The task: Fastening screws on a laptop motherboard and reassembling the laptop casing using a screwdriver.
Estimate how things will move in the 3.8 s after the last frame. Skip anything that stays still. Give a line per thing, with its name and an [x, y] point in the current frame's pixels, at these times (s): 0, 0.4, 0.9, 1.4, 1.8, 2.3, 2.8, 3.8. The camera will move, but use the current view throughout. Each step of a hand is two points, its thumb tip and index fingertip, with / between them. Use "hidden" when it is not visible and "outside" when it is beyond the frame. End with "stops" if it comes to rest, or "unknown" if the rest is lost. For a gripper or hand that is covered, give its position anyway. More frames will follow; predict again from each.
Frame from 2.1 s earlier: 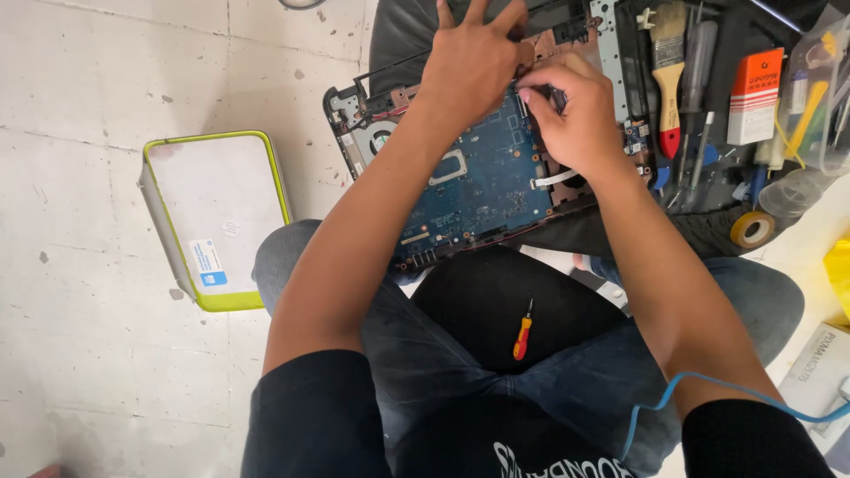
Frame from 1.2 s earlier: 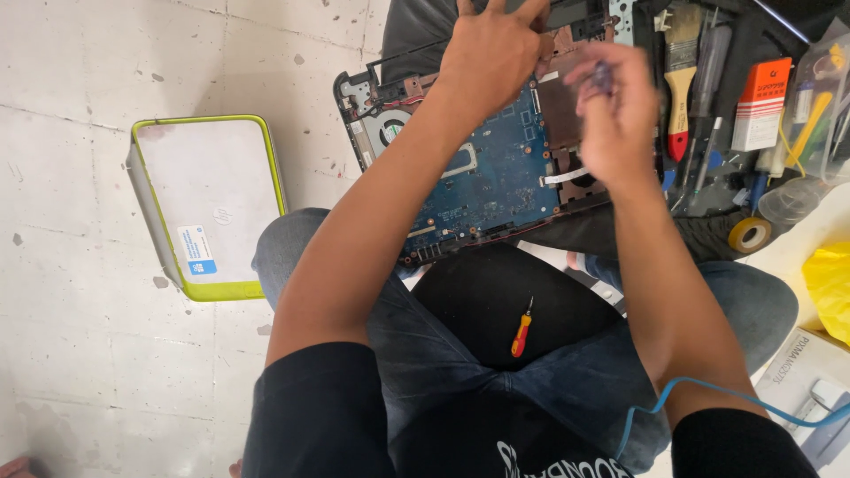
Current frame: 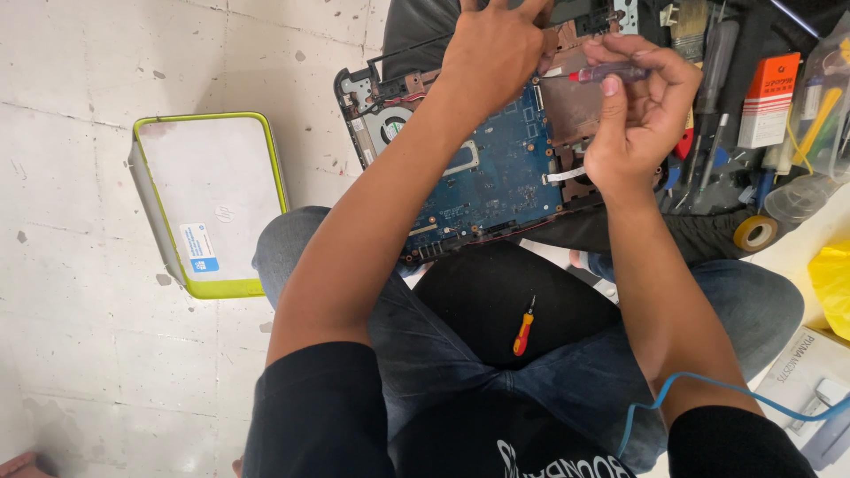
open laptop chassis with blue motherboard: [502, 127] [501, 129] [501, 128] [505, 127] [519, 130] [513, 131] stops
purple-handled screwdriver with red collar: [604, 73] [611, 72] [624, 91] [670, 144] [699, 176] [727, 208] [724, 202] [711, 208]
left hand: [522, 43]/[532, 38] [518, 46]/[531, 41] [520, 41]/[537, 46] [537, 54]/[547, 44] [541, 51]/[540, 68] [525, 45]/[533, 63] stops
right hand: [617, 77]/[636, 61] [629, 73]/[651, 54] [607, 81]/[601, 61] [556, 85]/[549, 86] [658, 100]/[644, 112] [713, 205]/[717, 194] [709, 200]/[715, 187] [693, 210]/[696, 205]

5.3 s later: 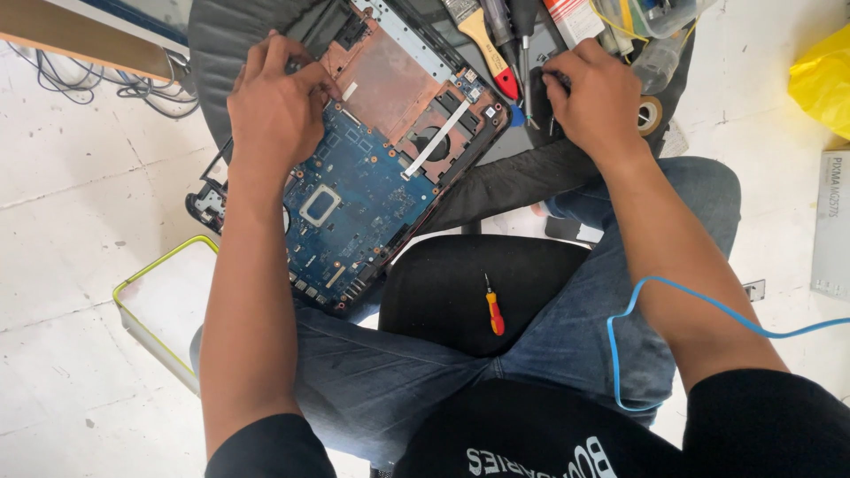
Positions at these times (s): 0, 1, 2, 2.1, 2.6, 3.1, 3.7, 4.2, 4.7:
purple-handled screwdriver with red collar: [560, 81] [575, 66] [521, 71] [516, 71] [581, 40] [572, 39] [573, 36] [370, 107] [354, 111]
left hand: [312, 86]/[330, 98] [319, 87]/[328, 94] [317, 87]/[330, 95] [314, 87]/[329, 95] [315, 87]/[328, 95] [316, 91]/[329, 96] [318, 88]/[326, 93] [313, 83]/[322, 77] [316, 85]/[322, 73]
right hand: [546, 76]/[548, 66] [552, 65]/[547, 63] [496, 88]/[490, 41] [506, 81]/[503, 55] [560, 36]/[550, 30] [539, 35]/[538, 26] [531, 36]/[535, 23] [351, 111]/[343, 109] [344, 109]/[331, 107]

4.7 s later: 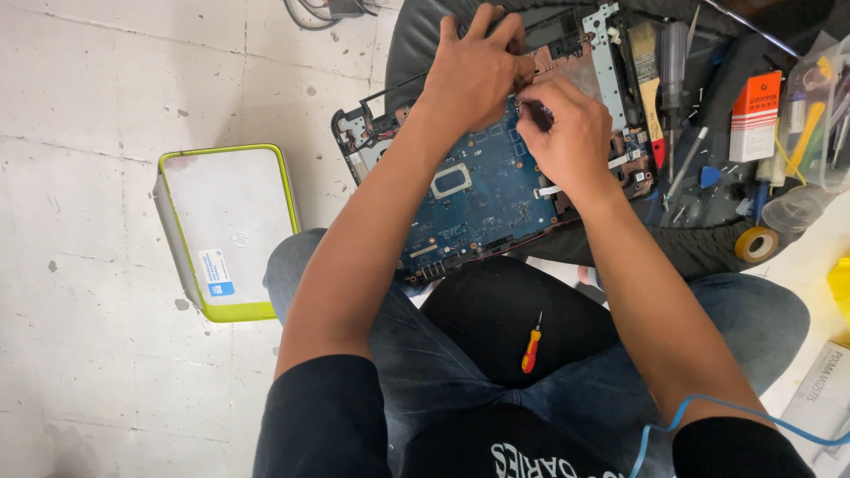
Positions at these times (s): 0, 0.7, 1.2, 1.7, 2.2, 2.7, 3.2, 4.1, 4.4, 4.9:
purple-handled screwdriver with red collar: [538, 114] [539, 121] [570, 87] [561, 82] [556, 85] [541, 84] [546, 78] [554, 88] stops
right hand: [528, 107]/[522, 100] [531, 110]/[528, 103] [568, 86]/[582, 66] [562, 82]/[572, 65] [554, 84]/[566, 66] [518, 82]/[533, 64] [536, 81]/[557, 55] [541, 74]/[564, 71] [545, 81]/[576, 84] [546, 79]/[578, 92]

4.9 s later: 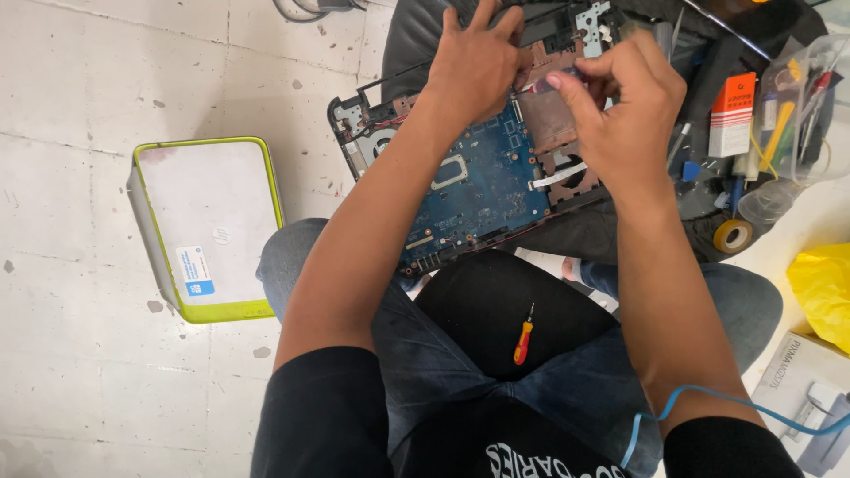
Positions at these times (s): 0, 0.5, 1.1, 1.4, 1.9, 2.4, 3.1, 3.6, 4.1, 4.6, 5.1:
purple-handled screwdriver with red collar: [560, 78] [561, 78] [558, 76] [562, 75] [558, 81] [553, 80] [674, 95] [710, 204] [775, 206] [611, 203] [669, 186]
left hand: [507, 69]/[515, 62] [507, 68]/[512, 58] [504, 67]/[510, 56] [507, 69]/[516, 68] [510, 69]/[517, 65] [504, 69]/[513, 61] [505, 61]/[515, 54] [556, 155]/[561, 122] [554, 151]/[562, 125] [379, 185]/[330, 168] [419, 212]/[365, 190]
right hand: [552, 68]/[583, 81] [549, 76]/[581, 74] [552, 73]/[562, 57] [556, 69]/[569, 61] [540, 76]/[577, 76] [557, 81]/[551, 62] [741, 47]/[745, 45] [729, 166]/[718, 171] [761, 177]/[753, 178] [586, 207]/[595, 193] [638, 182]/[648, 170]

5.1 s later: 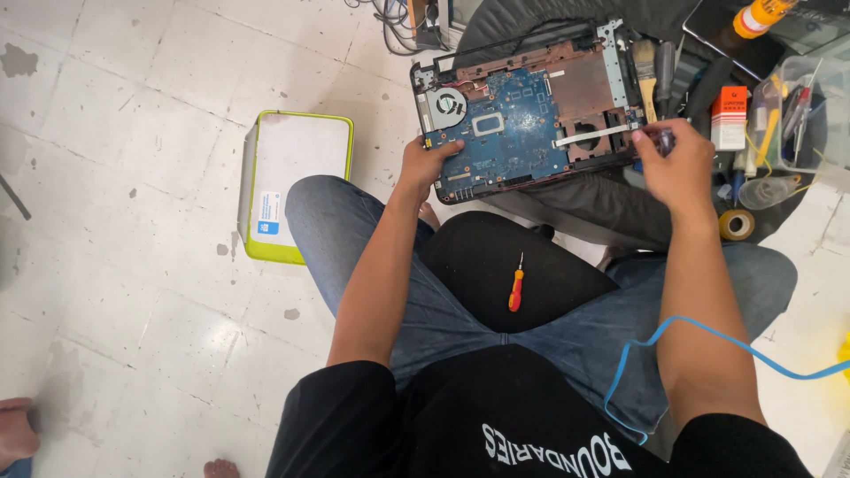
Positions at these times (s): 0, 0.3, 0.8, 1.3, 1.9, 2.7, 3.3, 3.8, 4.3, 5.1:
purple-handled screwdriver with red collar: [663, 141] [688, 142] [744, 167] [714, 193] [704, 174] [703, 173] [751, 156] [628, 159] [592, 157] [578, 157]
left hand: [461, 140]/[423, 135] [458, 118]/[415, 124] [467, 120]/[429, 111] [475, 81]/[419, 63] [521, 61]/[478, 37] [524, 62]/[485, 40] [537, 50]/[513, 29] [610, 147]/[616, 132] [568, 127]/[571, 121] [538, 141]/[537, 133]
right hand: [637, 135]/[647, 130] [660, 134]/[672, 130] [727, 160]/[728, 156] [698, 194]/[703, 186] [689, 174]/[698, 170] [689, 174]/[698, 169] [723, 144]/[722, 146] [605, 156]/[599, 156] [575, 160]/[569, 143] [546, 156]/[549, 146]

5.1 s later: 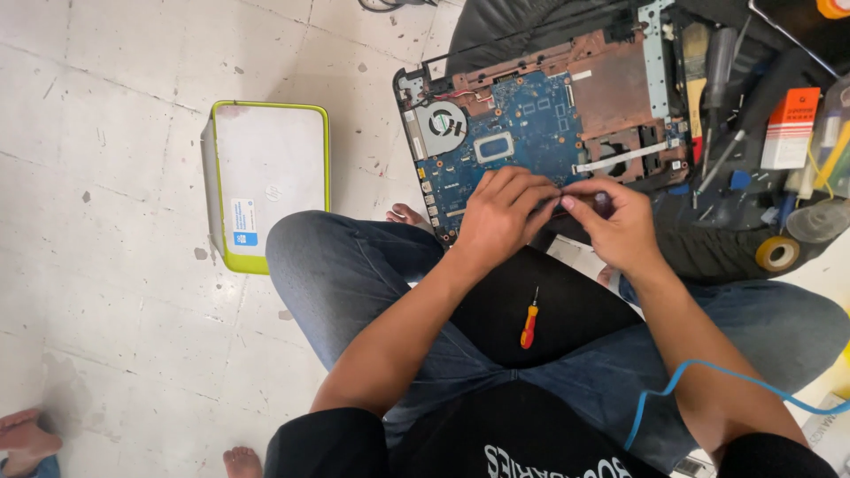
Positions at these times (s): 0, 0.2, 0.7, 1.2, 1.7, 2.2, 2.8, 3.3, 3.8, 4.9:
purple-handled screwdriver with red collar: [602, 203] [601, 199] [593, 191] [557, 142] [542, 146] [448, 163] [452, 150] [458, 140] [454, 159] [450, 169]
left hand: [557, 198]/[556, 190] [555, 189]/[552, 183] [549, 193]/[543, 193] [425, 153]/[389, 146] [440, 174]/[424, 167] stops
right hand: [562, 199]/[566, 186] [563, 198]/[566, 187] [562, 202]/[561, 198] [534, 143]/[538, 139] [530, 142]/[537, 137] [433, 167]/[438, 161] [442, 162]/[439, 157] [448, 159]/[446, 151] [456, 156]/[450, 146] [452, 167]/[450, 162]

